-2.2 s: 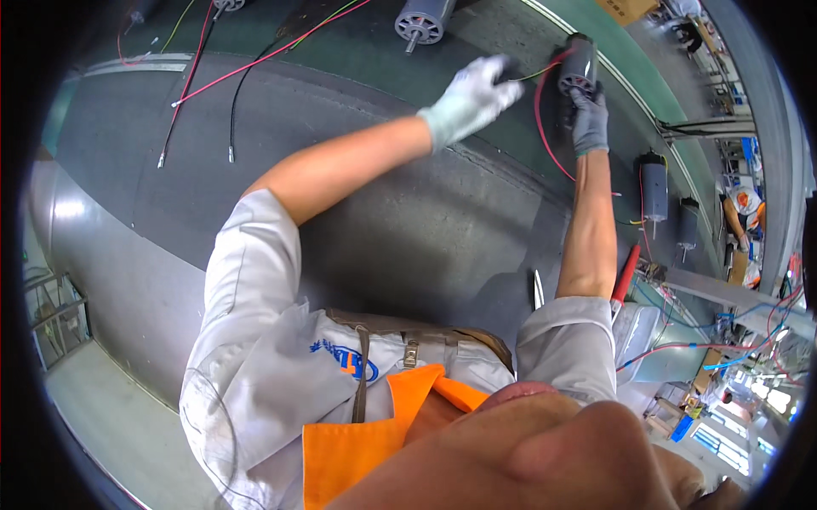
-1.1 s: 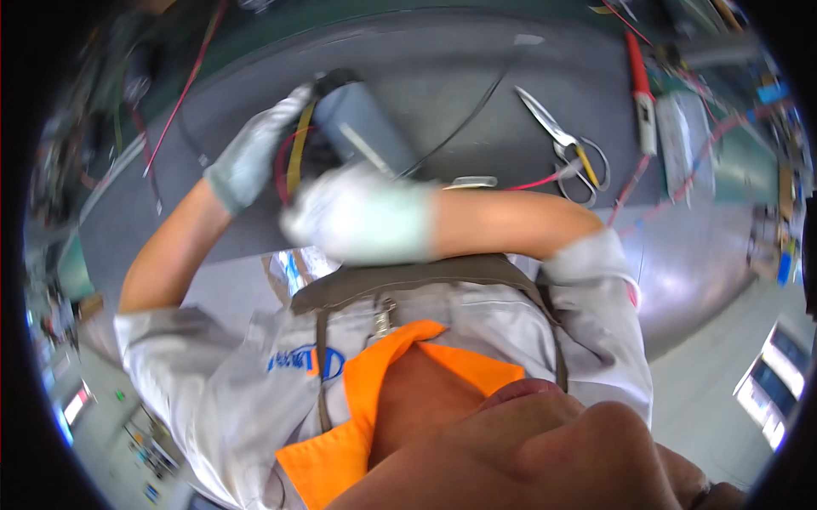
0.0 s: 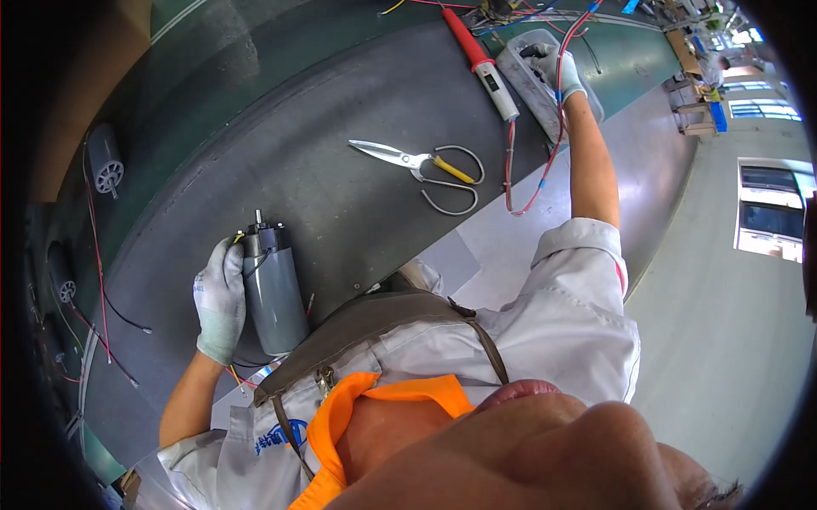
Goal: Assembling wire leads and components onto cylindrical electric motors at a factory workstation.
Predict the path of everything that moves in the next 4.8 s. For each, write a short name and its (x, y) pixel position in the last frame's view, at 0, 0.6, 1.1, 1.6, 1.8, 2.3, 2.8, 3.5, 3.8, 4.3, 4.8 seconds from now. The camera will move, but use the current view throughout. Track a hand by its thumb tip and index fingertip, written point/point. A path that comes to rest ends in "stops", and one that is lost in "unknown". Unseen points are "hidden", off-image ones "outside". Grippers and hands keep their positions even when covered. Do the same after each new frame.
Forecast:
gray cylindrical motor with wire leads: (272, 288) (278, 292) (269, 313) (272, 304) (275, 303) (271, 308) (283, 305) (304, 294) stops
white zip tie: hidden (438, 144) (242, 292) (231, 264) (245, 273) (260, 254) (272, 237) (306, 205) (306, 194) (310, 184) (303, 245)
left hand: (235, 249)/(235, 243) (237, 261)/(234, 284) (226, 278)/(232, 320) (220, 258)/(240, 263) (224, 265)/(245, 268) (228, 251)/(241, 242) (262, 244)/(262, 230) (277, 248)/(269, 229) (277, 254)/(268, 237) (280, 254)/(280, 239) (284, 250)/(274, 241)
right hand: (528, 60)/(525, 52) (479, 92)/(449, 57) (274, 271)/(250, 234) (285, 282)/(262, 273) (297, 280)/(273, 278) (252, 245)/(241, 213) (263, 235)/(252, 198) (321, 174)/(322, 169) (312, 154)/(317, 145) (312, 162)/(318, 159) (307, 207)/(309, 223)

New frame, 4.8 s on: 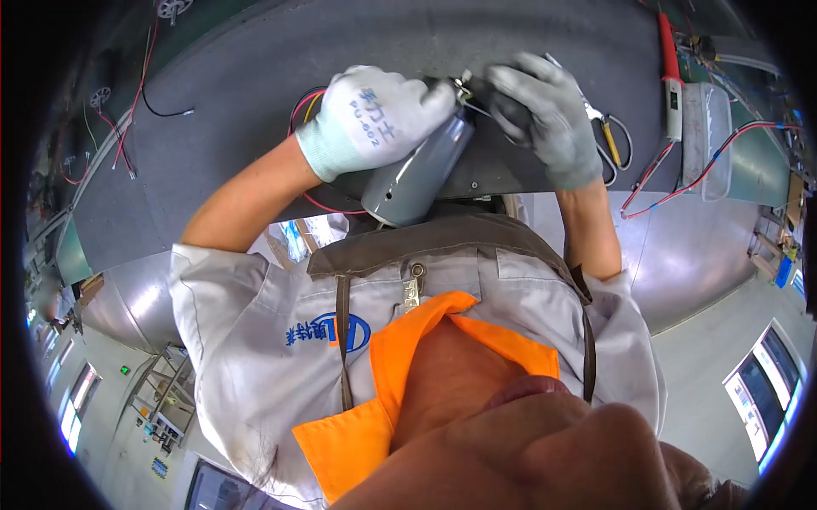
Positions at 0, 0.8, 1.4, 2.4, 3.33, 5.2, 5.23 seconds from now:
gray cylindrical motor with wire leads: (421, 163) (419, 173) outside stops
scissors with one yellow handle: (592, 115) (602, 158) (520, 110) (540, 95) (593, 98) stops
white zip tie: (475, 108) (547, 73) (441, 34) (362, 49) hidden hidden hidden
left hand: (433, 103)/(430, 88) (495, 105)/(509, 96) (432, 2)/(451, 21) outside outside (402, 26)/(431, 18) (402, 28)/(430, 20)
right hand: (512, 77)/(492, 93) (605, 208)/(613, 165) (537, 150)/(523, 107) (537, 132)/(551, 99) (499, 26)/(484, 6) (474, 68)/(467, 48) (469, 66)/(463, 46)

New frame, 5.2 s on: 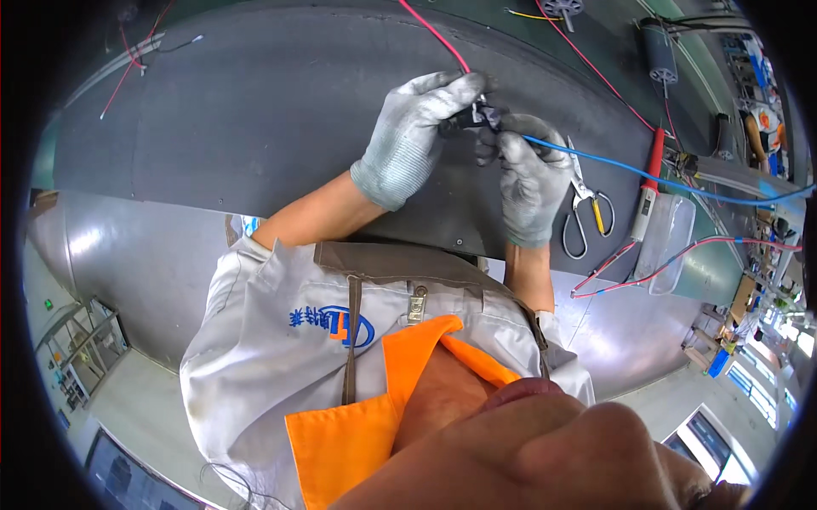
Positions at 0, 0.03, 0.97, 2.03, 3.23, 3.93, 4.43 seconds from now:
gray cylindrical motor with wire leads: (562, 5) (562, 5) (562, 5) (562, 5) (370, 128) (395, 152) (418, 157)
red and white test probe: (650, 185) (650, 185) (520, 17) (650, 181) stops
blue test lead with black clip: (492, 119) (492, 118) (444, 99) (549, 81) hidden hidden hidden
left hand: (459, 82)/(482, 83) (459, 84)/(480, 84) (411, 67)/(436, 68) (313, 47)/(306, 43) (340, 113)/(340, 116) (323, 75)/(323, 96) (391, 81)/(371, 106)
right hand: (503, 141)/(502, 121) (500, 138)/(500, 118) (553, 47)/(551, 25) (585, 132)/(564, 106) (436, 185)/(431, 122) (241, 290)/(246, 276) (692, 244)/(694, 237)

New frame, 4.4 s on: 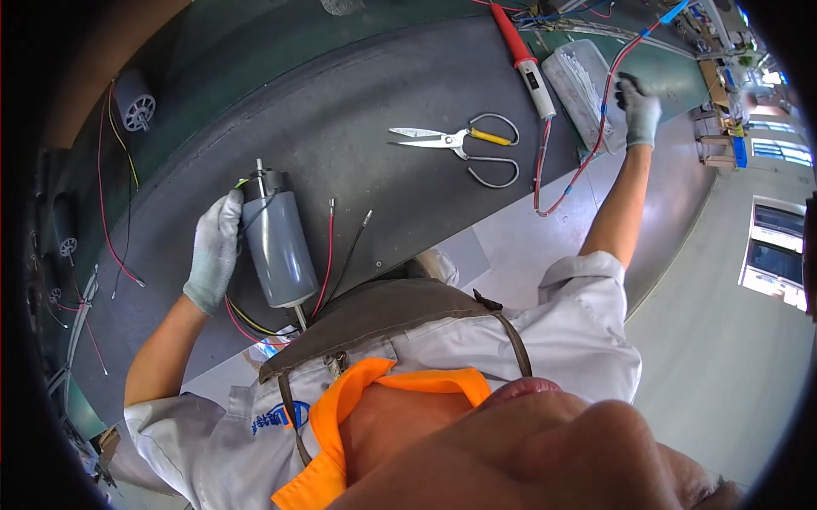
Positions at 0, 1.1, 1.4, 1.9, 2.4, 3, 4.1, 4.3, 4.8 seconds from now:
gray cylindrical motor with wire leads: (277, 240) (279, 250) (263, 258) (277, 252) (289, 247) (306, 250) (324, 251) (321, 236) (315, 249)
scissors with one yellow handle: (453, 140) (453, 140) (453, 140) (453, 140) (453, 140) (453, 140) (453, 140) (453, 140) (464, 201)
white zip tie: hidden (341, 235) (260, 231) (273, 171) (304, 163) (318, 167) (340, 114) (344, 104) (324, 133)
left hand: (235, 193)/(244, 217) (252, 203)/(252, 229) (249, 198)/(258, 242) (270, 186)/(275, 185) (294, 182)/(299, 173) (312, 182)/(312, 162) (309, 226)/(312, 199) (304, 210)/(301, 183) (319, 122)/(337, 132)
right hand: (618, 79)/(616, 71) (386, 176)/(370, 170) (303, 226)/(291, 213) (304, 188)/(294, 164) (306, 163)/(304, 116) (327, 164)/(319, 142) (280, 122)/(284, 140) (365, 102)/(361, 90) (498, 217)/(488, 176)

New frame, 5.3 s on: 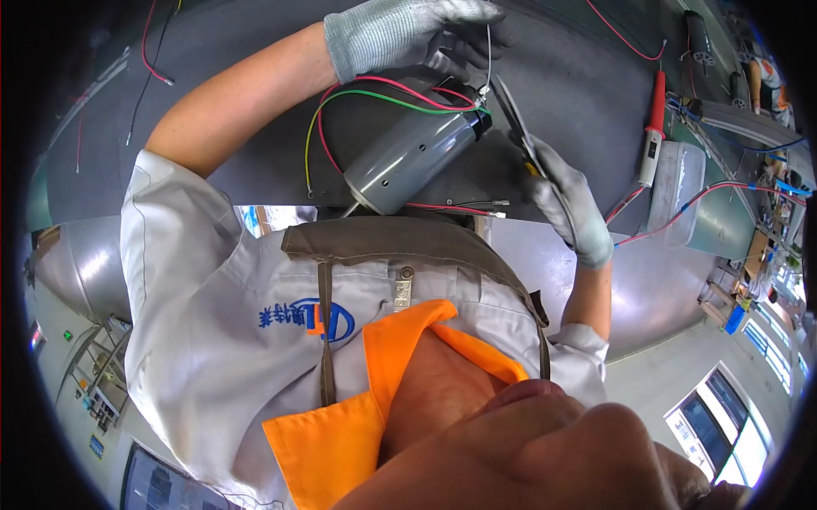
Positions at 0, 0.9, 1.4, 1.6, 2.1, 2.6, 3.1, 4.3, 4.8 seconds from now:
gray cylindrical motor with wire leads: (417, 149) (427, 84) outside stops
scissors with one yellow handle: (527, 147) (587, 165) stops
red and white test probe: (654, 130) (654, 130) (654, 130) (654, 130) (654, 130) (654, 130) (654, 130) outside (652, 122)
blue test lead with black clip: hidden hidden (672, 100) (667, 98) (495, 108) (492, 100) (489, 104) (443, 65) (438, 75)
left hand: (484, 7)/(504, 25) (421, 90)/(411, 33) (343, 28)/(362, 26) (415, 90)/(431, 98) (457, 49)/(475, 60) (456, 41)/(477, 53) (465, 58)/(487, 67) (406, 25)/(428, 34) (400, 39)/(424, 43)
right hand: (524, 186)/(532, 138) (447, 70)/(440, 70) (702, 128)/(712, 133) (658, 97)/(656, 98) (532, 127)/(530, 80) (529, 112)/(523, 77) (526, 102)/(522, 69) outside (535, 121)/(530, 82)

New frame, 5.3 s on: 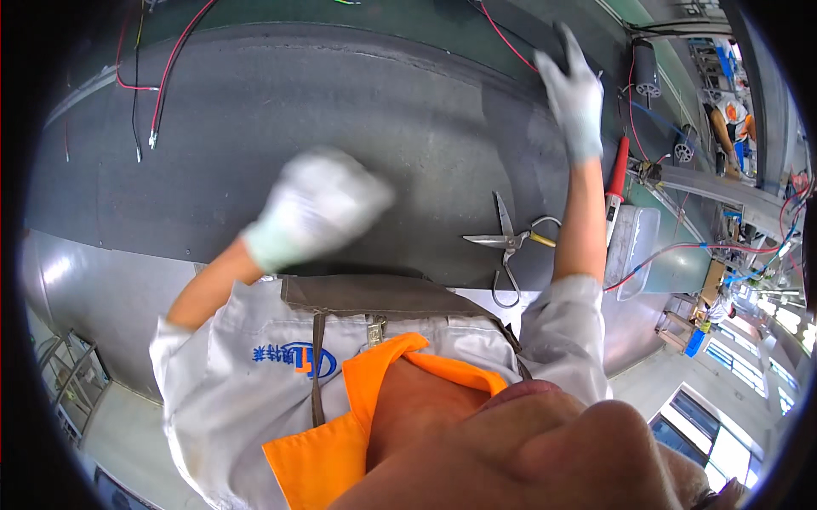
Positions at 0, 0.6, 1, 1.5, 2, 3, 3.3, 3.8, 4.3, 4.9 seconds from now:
gray cylindrical motor with wire leads: outside outside (511, 18) (366, 221) (350, 230) (340, 218) (353, 223) (361, 229) (385, 243) (377, 260)
blue test lead with black clip: (507, 149) (572, 145) (602, 144) stops
white zip tie: hidden hidden hidden hidden hidden hidden hidden hidden (620, 242) (384, 226)
left hand: (350, 207)/(361, 189) (511, 187)/(524, 168) (444, 52)/(444, 16) (342, 173)/(356, 135) (310, 187)/(296, 148) (357, 151)/(336, 159) (375, 162)/(351, 160) (386, 164)/(354, 177) (401, 186)/(353, 202) (388, 189)/(339, 217)
right hand: (539, 58)/(561, 31) (545, 12)/outside (513, 64)/(513, 49) (448, 208)/(451, 140) (397, 304)/(399, 273) (630, 217)/(630, 210) (633, 223)/(637, 216) (634, 234)/(641, 222) (658, 228)/(667, 219) (439, 233)/(445, 207)

